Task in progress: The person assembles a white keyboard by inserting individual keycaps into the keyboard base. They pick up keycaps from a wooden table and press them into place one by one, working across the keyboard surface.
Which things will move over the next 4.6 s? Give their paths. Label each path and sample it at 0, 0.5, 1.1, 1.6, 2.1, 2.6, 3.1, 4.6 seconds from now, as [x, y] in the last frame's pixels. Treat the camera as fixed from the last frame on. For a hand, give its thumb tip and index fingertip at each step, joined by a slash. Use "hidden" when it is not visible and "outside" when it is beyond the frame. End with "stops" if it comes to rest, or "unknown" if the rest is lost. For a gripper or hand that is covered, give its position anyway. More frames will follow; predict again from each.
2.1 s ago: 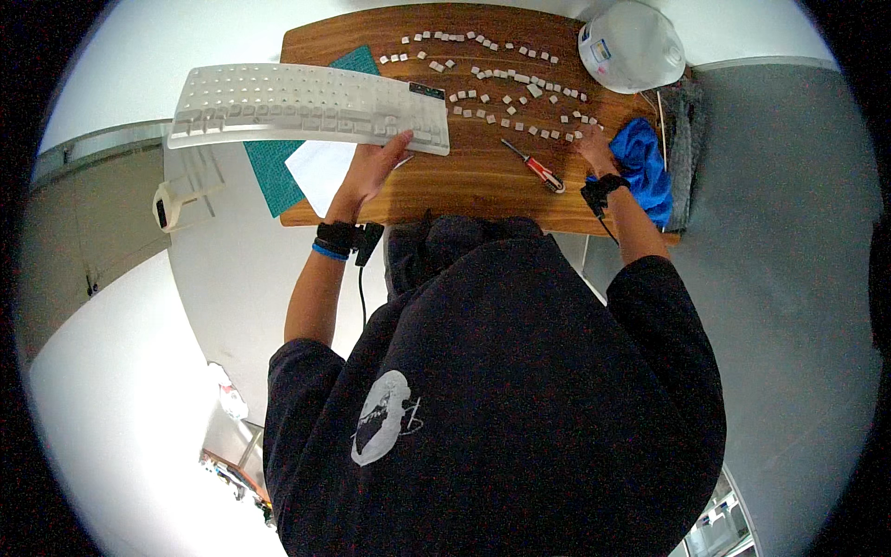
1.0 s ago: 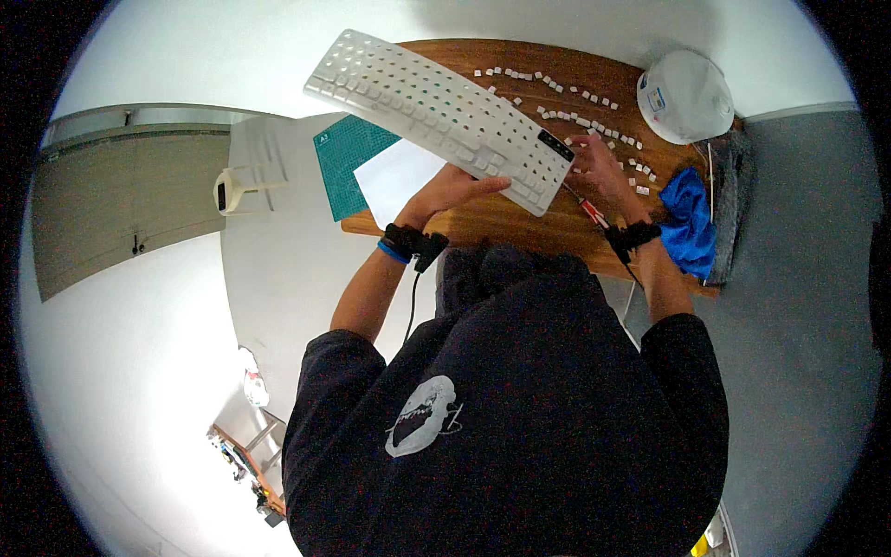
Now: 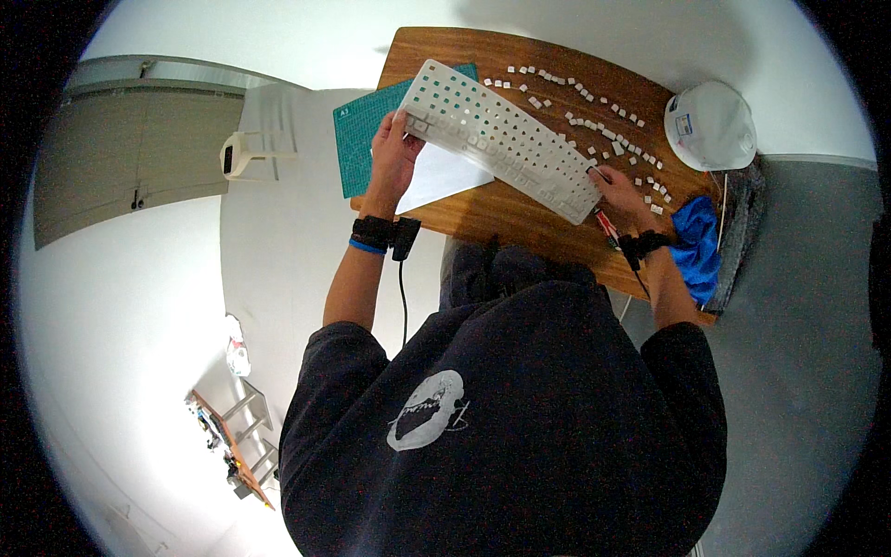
white keyboard: [501, 141] [489, 157] [472, 164] [463, 171] [463, 172] [460, 169] [448, 178] [461, 193]
left hand: [398, 115]/[410, 110] [396, 124]/[407, 122] [401, 132]/[417, 130] [413, 144]/[420, 142] [410, 135]/[419, 141] [408, 142]/[417, 145] [398, 158]/[403, 161] [396, 175]/[407, 181]
right hand: [589, 172]/[590, 175] [564, 194]/[572, 186] [430, 147]/[419, 133] [413, 142]/[427, 138] [412, 140]/[420, 136] [415, 145]/[422, 140] [513, 151]/[522, 147] [483, 138]/[479, 125]

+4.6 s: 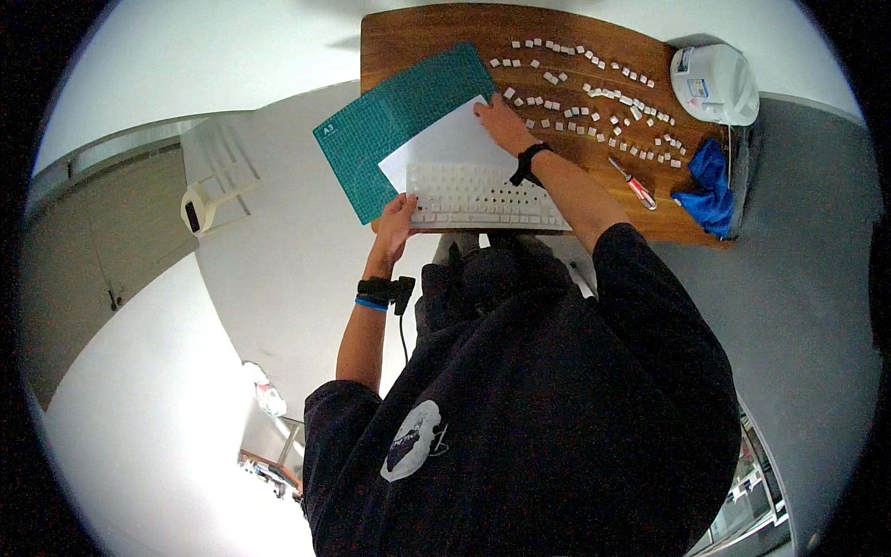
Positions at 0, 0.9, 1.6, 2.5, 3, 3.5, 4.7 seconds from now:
white keyboard: [490, 196] [491, 193] [506, 189] [508, 197] [517, 197] [530, 196] [527, 215]
left hand: [412, 196]/[422, 197] [414, 183]/[425, 182] [424, 173]/[438, 181] [438, 183]/[445, 180] [450, 193]/[453, 188] [457, 200]/[459, 196] [464, 206]/[467, 205]
right hand: [486, 123]/[477, 108] [494, 124]/[492, 109] [464, 199]/[446, 189] [453, 196]/[453, 184] [462, 202]/[459, 192] [472, 209]/[464, 199] [475, 222]/[472, 211]

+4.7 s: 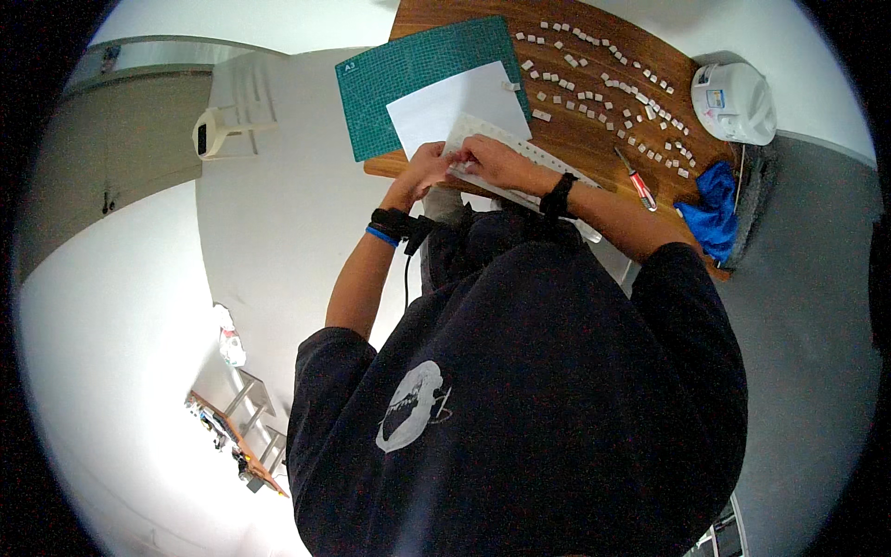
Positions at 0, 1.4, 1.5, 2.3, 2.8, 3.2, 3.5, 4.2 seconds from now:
small white keycap: hidden hidden hidden hidden hidden hidden [533, 129] [560, 129]
left hand: [461, 153]/[464, 156] [451, 145]/[452, 148] [451, 145]/[453, 147] [469, 138]/[470, 144] [475, 142]/[473, 146] [464, 136]/[463, 139] [462, 135]/[461, 141] [465, 146]/[465, 154]
right hand: [469, 169]/[467, 158] [548, 122]/[553, 113] [542, 125]/[545, 111] [498, 170]/[482, 158] [494, 164]/[488, 155] [504, 172]/[495, 164] [539, 136]/[539, 130] [564, 133]/[566, 125]

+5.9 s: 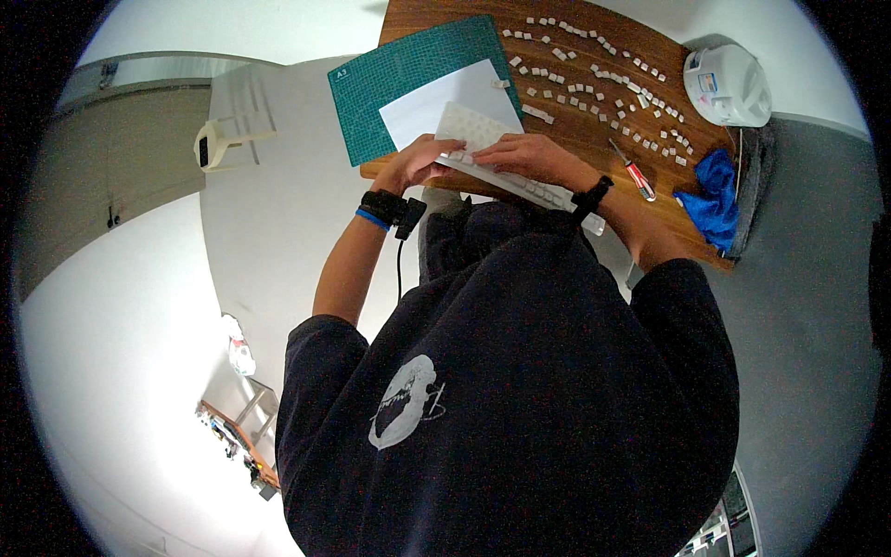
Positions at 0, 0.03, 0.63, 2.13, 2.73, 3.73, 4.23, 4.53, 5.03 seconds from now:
left hand: [460, 144]/[465, 148] [459, 145]/[464, 149] [452, 173]/[460, 150] [459, 141]/[460, 151] [461, 141]/[462, 151] [461, 158]/[465, 144] [459, 141]/[465, 141] [457, 136]/[469, 139] [463, 145]/[466, 138]
right hand: [503, 168]/[478, 162] [503, 169]/[478, 162] [485, 173]/[481, 150] [556, 125]/[561, 120] [545, 123]/[549, 108] [501, 174]/[497, 156] stops

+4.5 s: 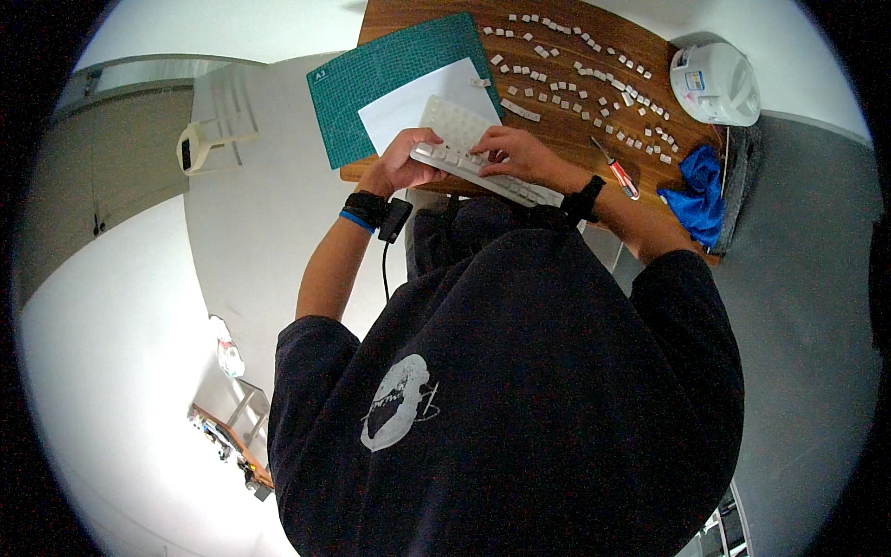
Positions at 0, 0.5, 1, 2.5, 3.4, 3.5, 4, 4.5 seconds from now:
small white keycap: hidden hidden [503, 134] [545, 121] stops
left hand: [438, 138]/[450, 140] [443, 147]/[446, 140] [446, 161]/[449, 147] [470, 150]/[476, 135] [467, 154]/[473, 145] [465, 153]/[474, 145] [457, 144]/[466, 144] [458, 146]/[460, 141]
right hand: [484, 175]/[477, 156] [481, 170]/[483, 154] [503, 139]/[509, 134] [494, 158]/[483, 138] [488, 156]/[486, 145] [488, 156]/[487, 145] [558, 123]/[563, 119] [553, 124]/[555, 115]

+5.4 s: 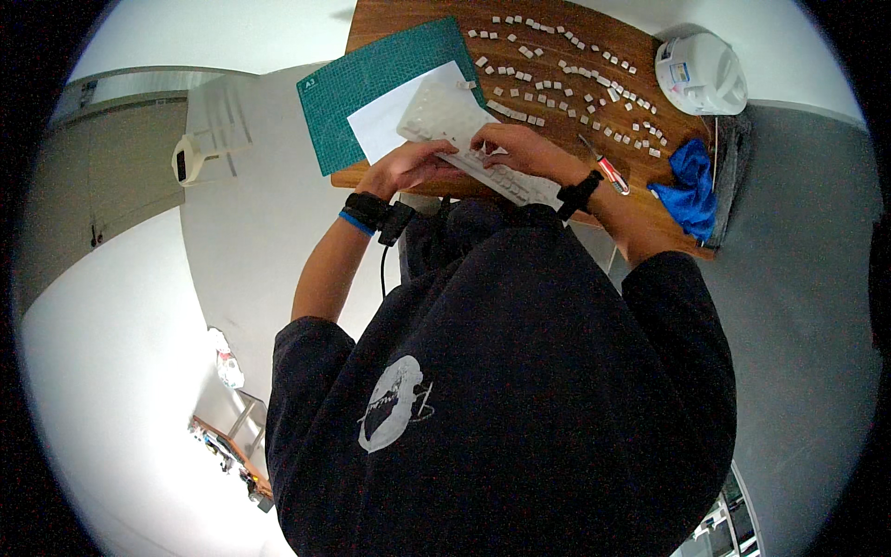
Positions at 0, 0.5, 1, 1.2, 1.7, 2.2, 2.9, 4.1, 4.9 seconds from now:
left hand: [452, 146]/[459, 144] [453, 143]/[464, 146] [449, 142]/[456, 140] [446, 141]/[454, 140] [446, 143]/[455, 142] [447, 143]/[454, 140] [446, 131]/[456, 139] [445, 135]/[457, 141] [440, 161]/[455, 142]
right hand: [488, 160]/[479, 148] [491, 159]/[486, 152] [553, 137]/[557, 129] [551, 134]/[555, 126] [549, 130]/[556, 128] [549, 130]/[550, 123] [493, 172]/[480, 150] [488, 170]/[471, 138] [488, 172]/[476, 144]

